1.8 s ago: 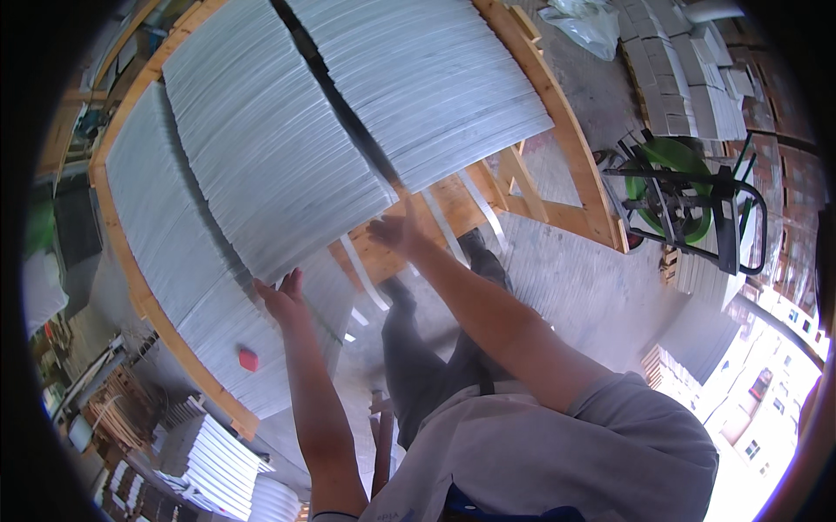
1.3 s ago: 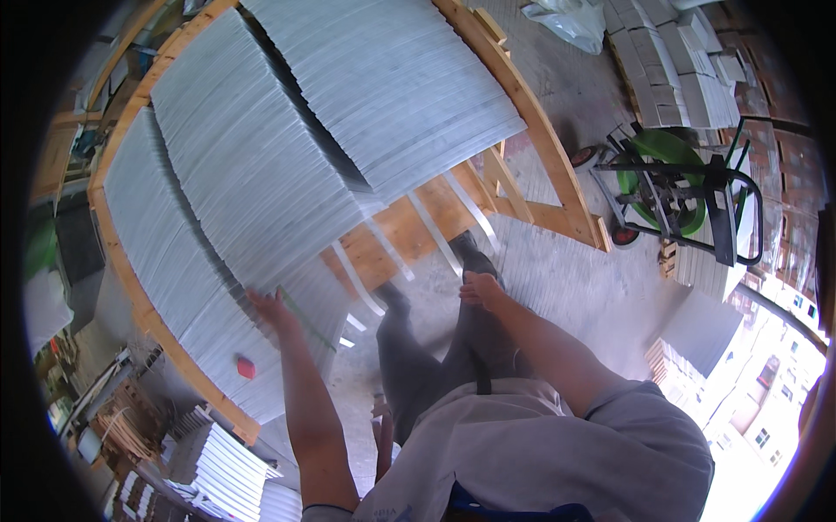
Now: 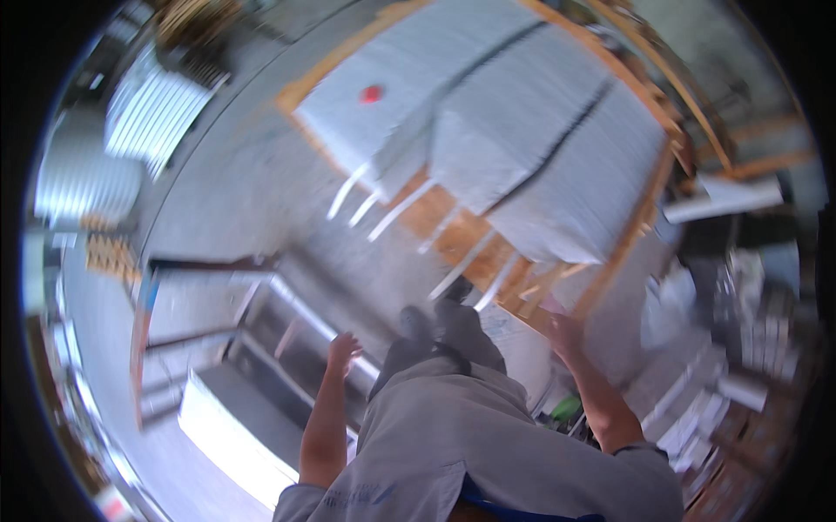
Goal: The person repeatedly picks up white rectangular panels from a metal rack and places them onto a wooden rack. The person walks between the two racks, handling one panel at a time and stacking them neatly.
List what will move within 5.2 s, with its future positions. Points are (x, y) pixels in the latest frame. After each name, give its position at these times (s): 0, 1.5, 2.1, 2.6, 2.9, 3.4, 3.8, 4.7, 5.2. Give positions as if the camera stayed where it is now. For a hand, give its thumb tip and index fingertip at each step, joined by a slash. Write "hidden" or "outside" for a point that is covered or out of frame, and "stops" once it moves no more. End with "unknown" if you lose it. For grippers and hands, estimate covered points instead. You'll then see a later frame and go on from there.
long white foam strip: hidden (233, 473) (233, 473) (233, 473) (233, 473) (233, 473) (233, 471) (238, 469) (247, 489)
long white foam strip: hidden (257, 448) (257, 448) (257, 448) (257, 448) (257, 448) (254, 444) (247, 465) (251, 485)
left hand: (351, 337)/(355, 336) (428, 473)/(434, 470) (451, 504)/(455, 500) (444, 514)/(451, 509) outside/(409, 517) (329, 519)/(333, 515) (289, 509)/(283, 510) (324, 511)/(326, 507) outside
right hand: (553, 322)/(555, 320) (541, 295)/(546, 289) (431, 432)/(432, 427) (350, 450)/(354, 444) (326, 470)/(329, 465) (332, 488)/(338, 484) (319, 489)/(328, 482) (317, 506)/(322, 505) (308, 516)/(312, 513)

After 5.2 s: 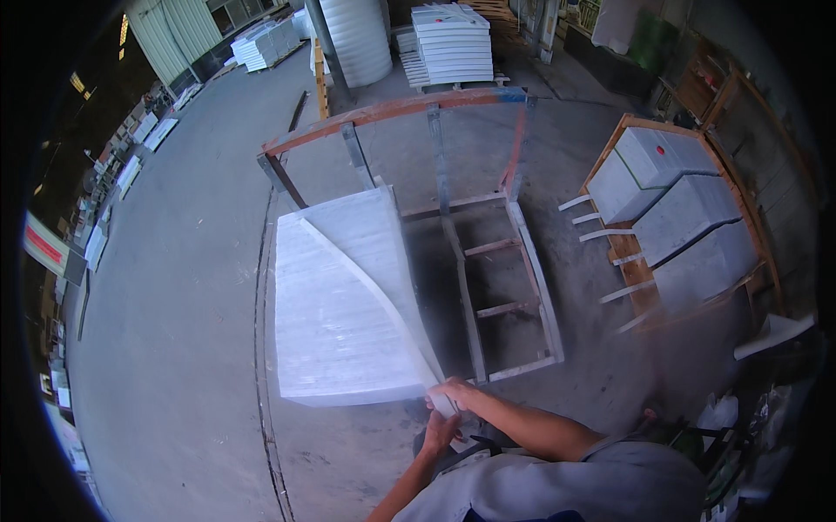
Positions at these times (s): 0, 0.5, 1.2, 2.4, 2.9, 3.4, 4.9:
long white foam strip: (380, 295) (446, 328) (378, 391) (289, 405) (301, 180) (434, 120) (445, 158)
long white foam strip: (406, 290) (454, 304) (381, 388) (291, 408) (304, 184) (437, 114) (447, 151)
left hand: (460, 414)/(458, 417) (467, 396)/(490, 398) (310, 345)/(331, 334) (233, 451)/(235, 442) (218, 120)/(237, 112) (384, 404)/(388, 406) (343, 429)/(345, 431)
right hand: (430, 388)/(429, 393) (506, 410)/(506, 408) (504, 484)/(512, 473) (355, 373)/(369, 375) (415, 260)/(419, 267) (451, 173)/(452, 181) (505, 377)/(506, 382)

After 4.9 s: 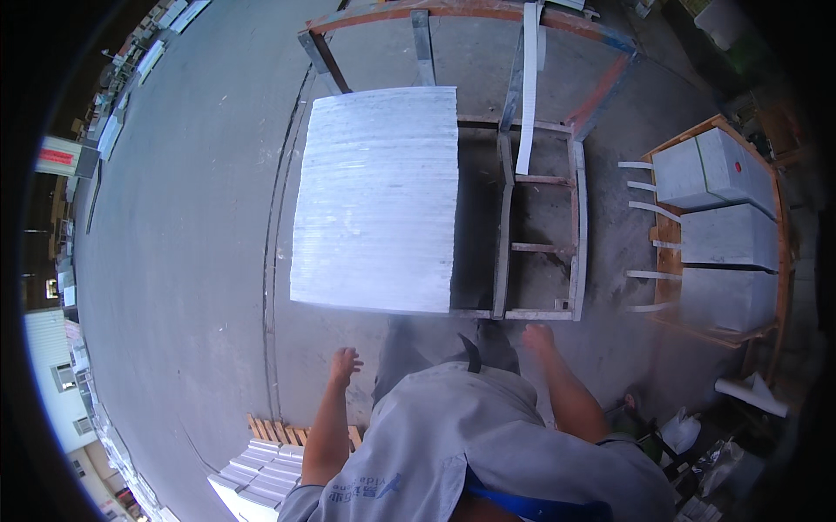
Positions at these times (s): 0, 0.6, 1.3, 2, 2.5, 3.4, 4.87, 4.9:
white rectangular stone panels: (370, 309) (370, 309) (368, 309) (368, 312) (368, 323) (375, 340) (475, 408) (480, 408)
left hand: (353, 350)/(354, 350) (297, 324)/(300, 327) (294, 295)/(295, 297) (295, 300)/(297, 304) (292, 310)/(293, 316) (306, 314)/(299, 323) (412, 330)/(412, 327) (424, 330)/(423, 328)
right hand: (527, 328)/(525, 333) (451, 332)/(459, 335) (439, 305)/(454, 308) (447, 311)/(457, 315) (449, 324)/(451, 330) (446, 329)/(448, 336) (510, 455)/(508, 456) (514, 458)/(511, 460)

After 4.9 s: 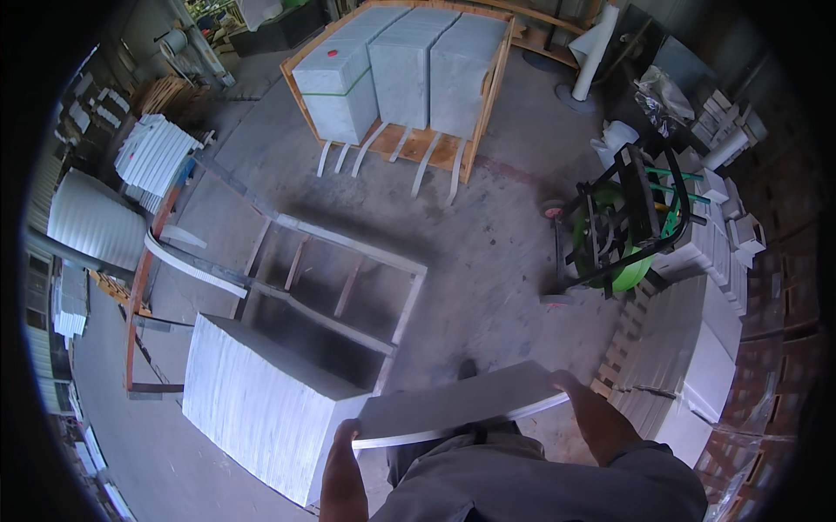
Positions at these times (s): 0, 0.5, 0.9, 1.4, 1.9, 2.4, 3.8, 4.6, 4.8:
white rectangular stone panels: (457, 406) (482, 333) (480, 273) (471, 206) (431, 189) (377, 159) (400, 148) (426, 102) (432, 103)
left hand: (357, 429)/(359, 427) (380, 334)/(380, 334) (380, 267)/(380, 269) (377, 200)/(377, 204) (358, 163)/(358, 168) (296, 173)/(296, 178) (344, 179)/(344, 189) (378, 113)/(371, 124) (387, 110)/(385, 122)
right hand: (543, 379)/(548, 380) (574, 332)/(579, 336) (566, 281)/(570, 291) (551, 216)/(557, 228) (512, 226)/(515, 235) (440, 141)/(447, 153) (362, 124)/(367, 141) (442, 90)/(440, 97) (449, 93)/(447, 99)

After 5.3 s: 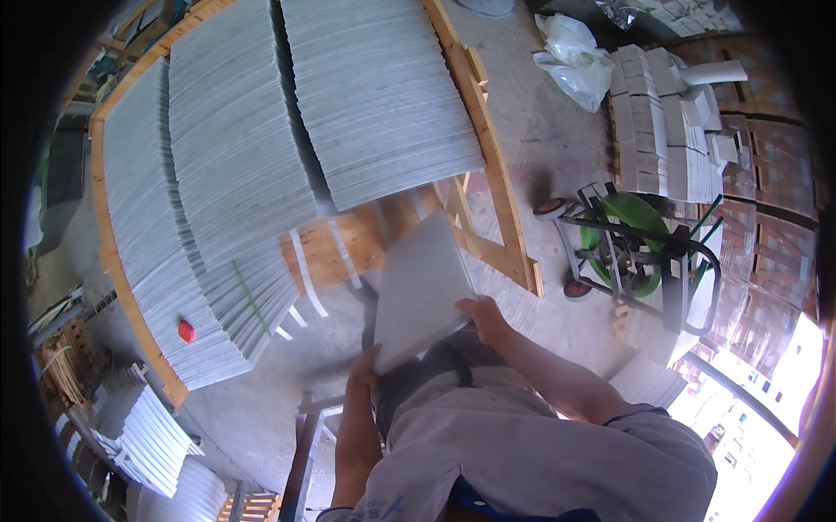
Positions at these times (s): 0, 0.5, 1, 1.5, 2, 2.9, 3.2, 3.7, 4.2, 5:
white rectangular stone panels: (423, 290) (419, 289) (422, 277) (414, 258) (409, 244) (415, 222) (407, 200) (410, 212) stops
left hand: (377, 343)/(385, 346) (379, 338)/(392, 336) (367, 318)/(377, 313) (356, 299)/(358, 292) (352, 262)/(360, 259) (351, 242)/(368, 240) (351, 272)/(368, 277) (366, 285)/(374, 283) (370, 239)/(369, 237) (358, 239)/(361, 237)
right hand: (457, 305)/(457, 304) (460, 298)/(460, 298) (474, 303)/(477, 284) (484, 260)/(479, 257) (476, 237)/(472, 236) (467, 218)/(462, 216) (461, 188)/(455, 186) (475, 200)/(473, 194) (515, 183)/(533, 169) (505, 198)/(525, 179)

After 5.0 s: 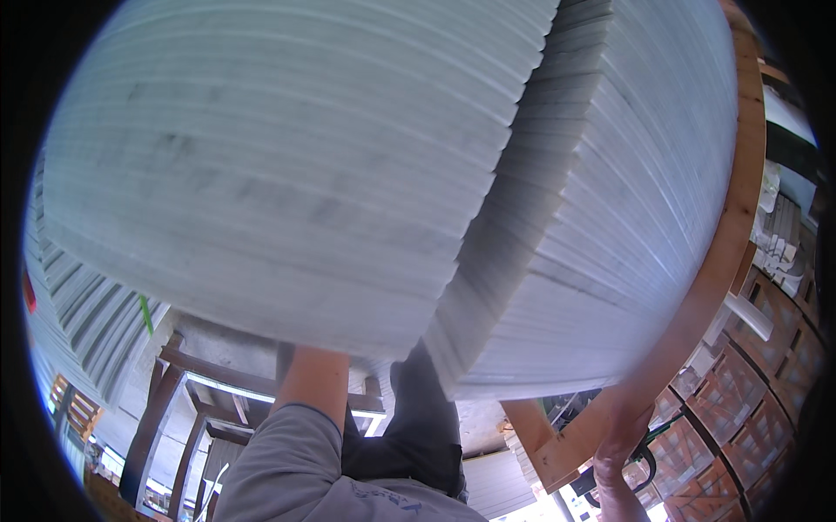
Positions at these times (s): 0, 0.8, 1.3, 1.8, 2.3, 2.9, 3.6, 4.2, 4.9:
left hand: (351, 234)/(354, 231) (350, 223)/(357, 224) (404, 287)/(425, 276) (540, 350)/(509, 342) (519, 314)/(480, 315) (318, 408)/(310, 405) (324, 481)/(332, 476) (392, 483)/(400, 478) (436, 489)/(441, 481)
right hand: (621, 410)/(639, 389) (616, 433)/(645, 399) (612, 393)/(634, 374) (600, 382)/(625, 371) (603, 382)/(625, 367) (605, 366)/(628, 348) (575, 398)/(578, 384) (576, 360)/(582, 341) (560, 353)/(575, 336)

